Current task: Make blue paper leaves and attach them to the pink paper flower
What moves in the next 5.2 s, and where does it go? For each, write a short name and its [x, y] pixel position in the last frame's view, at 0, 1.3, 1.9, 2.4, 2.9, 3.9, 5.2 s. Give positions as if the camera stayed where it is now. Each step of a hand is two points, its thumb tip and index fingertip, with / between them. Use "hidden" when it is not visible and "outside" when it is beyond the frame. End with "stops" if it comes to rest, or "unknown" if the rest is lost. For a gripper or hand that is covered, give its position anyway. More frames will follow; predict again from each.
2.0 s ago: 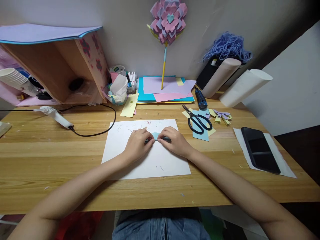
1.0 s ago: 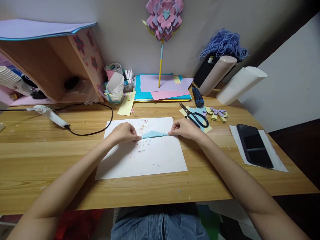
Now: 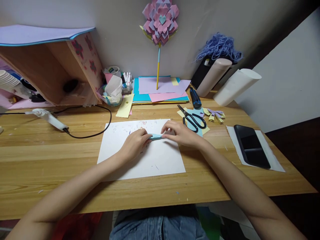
light blue pleated paper: [155, 137] [153, 144] [154, 145] [153, 148] [154, 149] [152, 145] [149, 143]
left hand: [149, 139]/[152, 138] [151, 142]/[154, 145] [153, 145]/[156, 149] [153, 145]/[149, 153] [153, 147]/[149, 154] [149, 143]/[149, 144] [138, 152]/[140, 145]
right hand: [164, 137]/[163, 135] [158, 142]/[156, 141] [158, 142]/[156, 143] [158, 144]/[157, 146] [156, 145]/[155, 147] [157, 141]/[156, 142] [164, 142]/[159, 145]

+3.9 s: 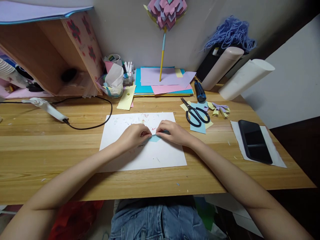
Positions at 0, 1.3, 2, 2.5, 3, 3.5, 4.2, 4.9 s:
light blue pleated paper: [154, 138] [151, 136] [155, 134] [157, 134] [159, 131] [162, 130] [159, 131] [159, 130]
left hand: [150, 136]/[151, 137] [139, 144]/[142, 137] [151, 130]/[145, 132] [152, 135]/[151, 134] [160, 135]/[157, 132] [157, 133]/[159, 132] [155, 132]/[152, 133] [152, 132]/[143, 135]
right hand: [159, 134]/[158, 135] [166, 135]/[161, 138] [176, 136]/[172, 136] [164, 135]/[163, 131] [166, 132]/[165, 132] [168, 132]/[165, 132] [165, 132]/[166, 133] [166, 130]/[173, 130]

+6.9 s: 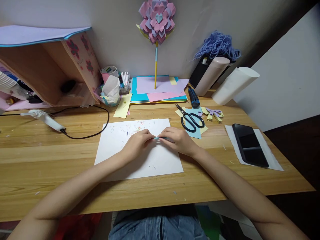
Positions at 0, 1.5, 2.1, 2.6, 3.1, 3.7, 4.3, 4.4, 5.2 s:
left hand: [153, 140]/[156, 139] [149, 143]/[149, 146] [148, 141]/[148, 142] [151, 141]/[150, 142] [150, 141]/[150, 143] [151, 141]/[147, 143] [153, 142]/[150, 142] [152, 140]/[150, 141] [151, 137]/[151, 136]
right hand: [161, 140]/[158, 139] [161, 141]/[159, 144] [158, 141]/[158, 142] [159, 141]/[158, 143] [159, 141]/[157, 143] [156, 139]/[158, 140] [155, 139]/[158, 139] [155, 138]/[158, 139] [157, 134]/[156, 135]

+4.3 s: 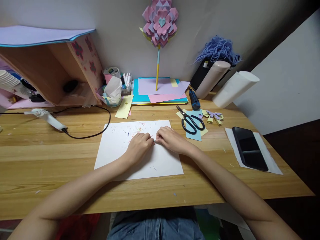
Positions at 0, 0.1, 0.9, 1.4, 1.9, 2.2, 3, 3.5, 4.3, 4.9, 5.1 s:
light blue pleated paper: [155, 141] [154, 141] [154, 136] [150, 126] [155, 132] [156, 131] [162, 128] [156, 132] [155, 134] [155, 137] [156, 134]
left hand: [154, 143]/[151, 144] [153, 142]/[151, 142] [152, 138]/[152, 138] [147, 131]/[147, 134] [154, 134]/[156, 138] [153, 135]/[155, 136] [147, 125]/[146, 123] [153, 135]/[149, 125] [155, 136]/[154, 137] [156, 141]/[154, 144] [156, 138]/[156, 140]
right hand: [156, 140]/[159, 141] [156, 139]/[159, 140] [158, 135]/[157, 137] [161, 131]/[163, 130] [156, 134]/[156, 134] [158, 132]/[158, 133] [162, 130]/[163, 128] [157, 135]/[157, 133] [158, 135]/[157, 135] [156, 140]/[155, 139] [157, 137]/[156, 136]

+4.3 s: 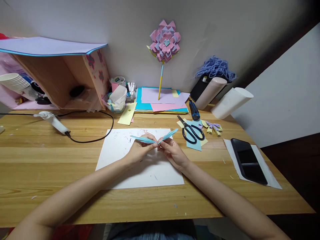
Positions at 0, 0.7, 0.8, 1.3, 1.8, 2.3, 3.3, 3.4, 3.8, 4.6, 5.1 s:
light blue pleated paper: [158, 142] [158, 145] [159, 142] [158, 142] [158, 146] [159, 143] [158, 153] [158, 153] [156, 146] [154, 142] [159, 135]
left hand: [158, 143]/[157, 145] [158, 149]/[156, 151] [158, 146]/[158, 148] [158, 144]/[156, 144] [159, 146]/[158, 150] [159, 146]/[157, 146] [157, 155]/[158, 156] [156, 155]/[156, 157] [156, 150]/[153, 150] [156, 146]/[156, 143] [154, 138]/[156, 139]
right hand: [161, 143]/[160, 142] [159, 148]/[158, 147] [160, 145]/[158, 143] [160, 144]/[161, 144] [159, 149]/[160, 148] [160, 146]/[161, 145] [159, 157]/[159, 154] [158, 158]/[159, 154] [158, 149]/[158, 148] [158, 146]/[157, 145] [165, 139]/[162, 138]

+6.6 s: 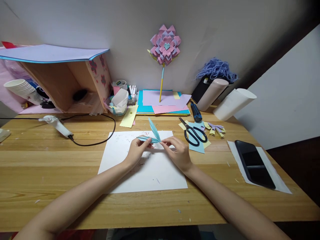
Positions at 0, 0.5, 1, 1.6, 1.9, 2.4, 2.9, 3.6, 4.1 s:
light blue pleated paper: [158, 140] [158, 140] [158, 142] [154, 143] [158, 145] [158, 145] [158, 145] [158, 150] [157, 154]
left hand: [151, 139]/[152, 143] [151, 139]/[152, 143] [149, 137]/[152, 142] [156, 143]/[157, 146] [157, 145]/[158, 147] [157, 147]/[158, 146] [158, 148]/[157, 146] [157, 153]/[158, 153] [156, 159]/[155, 157]
right hand: [163, 144]/[162, 144] [163, 145]/[161, 144] [163, 147]/[162, 148] [158, 148]/[159, 144] [159, 148]/[159, 145] [160, 148]/[160, 144] [160, 146]/[160, 145] [160, 153]/[159, 152] [159, 157]/[159, 153]

